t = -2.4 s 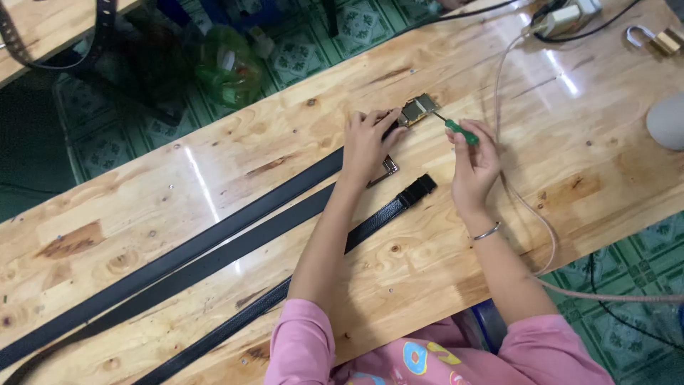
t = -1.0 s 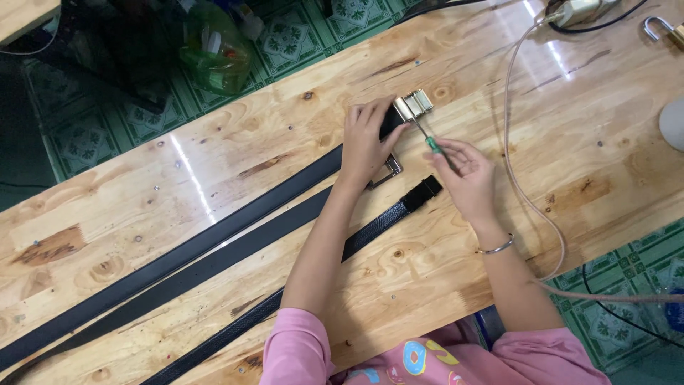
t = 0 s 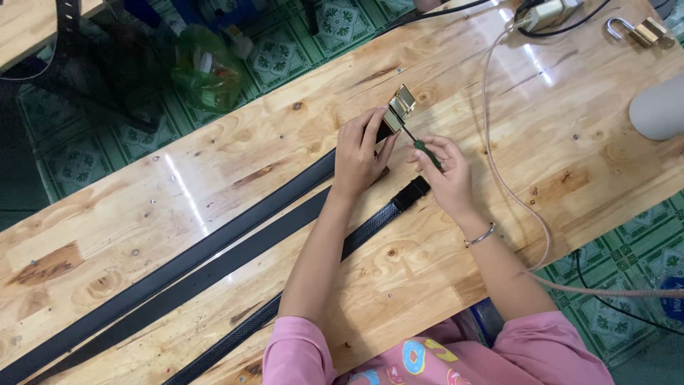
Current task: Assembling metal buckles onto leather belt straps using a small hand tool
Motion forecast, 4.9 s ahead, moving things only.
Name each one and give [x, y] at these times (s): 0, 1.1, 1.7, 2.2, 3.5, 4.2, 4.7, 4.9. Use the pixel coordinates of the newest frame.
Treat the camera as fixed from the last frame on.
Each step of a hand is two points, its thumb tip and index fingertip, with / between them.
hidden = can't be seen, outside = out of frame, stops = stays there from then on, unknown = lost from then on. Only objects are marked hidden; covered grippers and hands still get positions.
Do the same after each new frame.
left hand: [397, 131]/[387, 107] [408, 144]/[400, 118] [401, 134]/[390, 112] [401, 135]/[389, 115] [407, 156]/[401, 126] stops
right hand: [418, 154]/[420, 138] [422, 144]/[409, 156] [421, 158]/[422, 143] [416, 150]/[417, 136] [433, 136]/[412, 169] stops

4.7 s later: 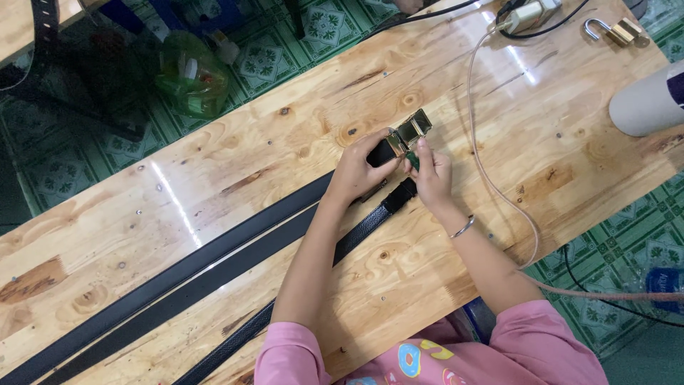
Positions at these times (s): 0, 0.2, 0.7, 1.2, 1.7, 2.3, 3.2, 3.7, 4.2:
green-handled screwdriver: [411, 158] [410, 157] [410, 157] [406, 148] [408, 149] [407, 151] [401, 150] [396, 153] [436, 140]
left hand: [401, 161]/[394, 129] [400, 162]/[394, 130] [398, 163]/[391, 130] [398, 153]/[387, 121] [399, 152]/[387, 122] [397, 147]/[383, 119] [392, 148]/[382, 117] [391, 149]/[383, 119] [402, 157]/[392, 128]
right hand: [418, 139]/[402, 170] [418, 139]/[402, 171] [416, 140]/[401, 171] [411, 149]/[399, 158] [416, 151]/[404, 162] [417, 150]/[404, 164] [406, 157]/[397, 160] [400, 157]/[392, 157] [396, 158]/[422, 145]

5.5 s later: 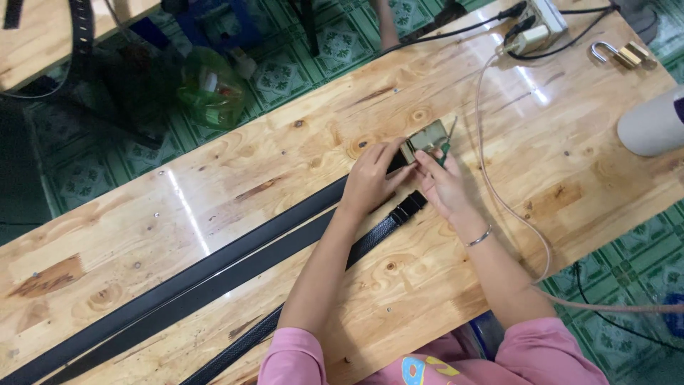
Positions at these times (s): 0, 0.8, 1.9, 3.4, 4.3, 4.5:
green-handled screwdriver: [446, 147] [480, 146] [399, 156] [337, 201] [334, 193] [343, 190]
black belt with gold buckle: [214, 262] [197, 271] stops
left hand: [410, 164]/[403, 138] [371, 137]/[368, 139] [349, 235]/[340, 220] [288, 204]/[309, 208] [287, 208]/[306, 229] [302, 211]/[316, 233]
right hand: [417, 154]/[429, 152] [446, 143]/[464, 146] [377, 167]/[387, 168] [341, 204]/[343, 195] [357, 183]/[347, 176] [362, 178]/[357, 175]

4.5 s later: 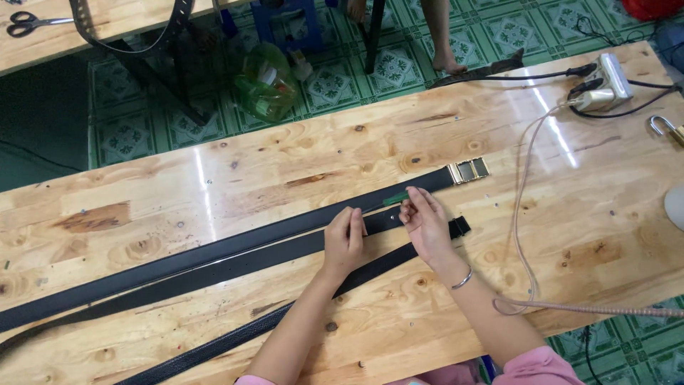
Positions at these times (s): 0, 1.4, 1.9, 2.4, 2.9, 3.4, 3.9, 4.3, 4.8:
left hand: [357, 209]/[364, 233] [368, 216]/[369, 234] [369, 215]/[373, 228] [347, 203]/[359, 220] [356, 207]/[367, 221] [359, 209]/[369, 221] [358, 209]/[368, 219] [355, 208]/[365, 222] [353, 208]/[363, 222]
right hand: [412, 193]/[407, 189] [408, 194]/[410, 181] [412, 192]/[410, 184] [405, 202]/[423, 176] [408, 194]/[413, 183] [417, 191]/[417, 180] [415, 191]/[418, 179] [415, 192]/[414, 181] [410, 196]/[411, 182]

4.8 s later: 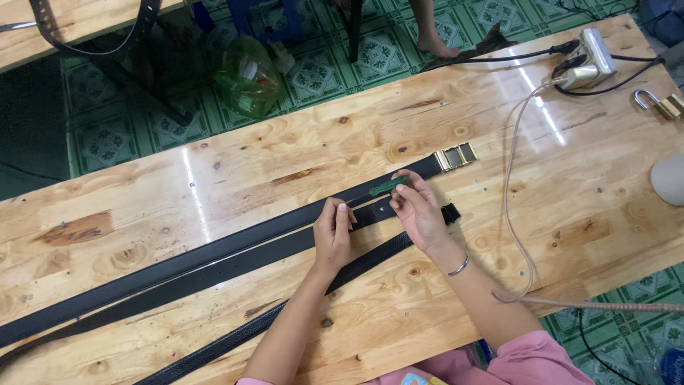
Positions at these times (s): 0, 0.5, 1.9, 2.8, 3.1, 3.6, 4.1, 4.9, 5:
left hand: [340, 204]/[351, 216] [350, 209]/[356, 223] [360, 216]/[362, 225] [361, 216]/[361, 228] [357, 213]/[361, 227] [358, 212]/[362, 225] stops

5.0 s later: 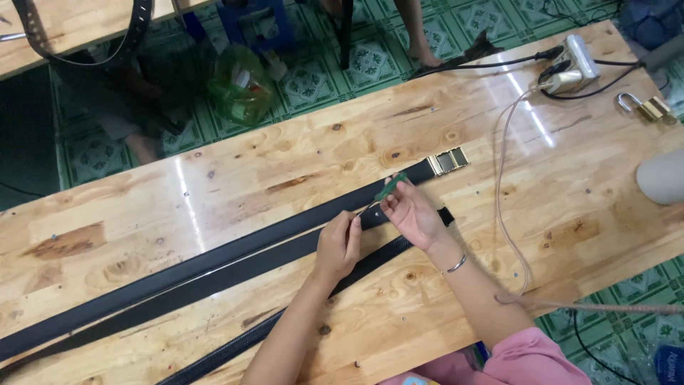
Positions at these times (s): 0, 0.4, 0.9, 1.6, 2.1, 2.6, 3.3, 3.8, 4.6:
green-handled screwdriver: [385, 192] [386, 196] [390, 199] [391, 202] [378, 206] [438, 171] [412, 192] [403, 190] [402, 193]
black belt with silver pin buckle: [207, 283] [207, 283] [207, 283] [207, 283] [207, 283] [207, 283] [222, 277] [234, 271] [235, 274]
left hand: [356, 219]/[359, 227] [358, 218]/[361, 228] [359, 218]/[361, 228] [361, 224]/[362, 232] [343, 229]/[354, 239] [338, 221]/[350, 237] [368, 215]/[369, 223] [383, 220]/[371, 201] [382, 224]/[371, 207]
right hand: [400, 184]/[394, 174] [400, 185]/[395, 177] [398, 187]/[395, 175] [396, 189]/[392, 175] [384, 202]/[384, 179] [451, 165]/[462, 155] [404, 190]/[405, 185] [407, 186]/[407, 175] [406, 186]/[407, 177]

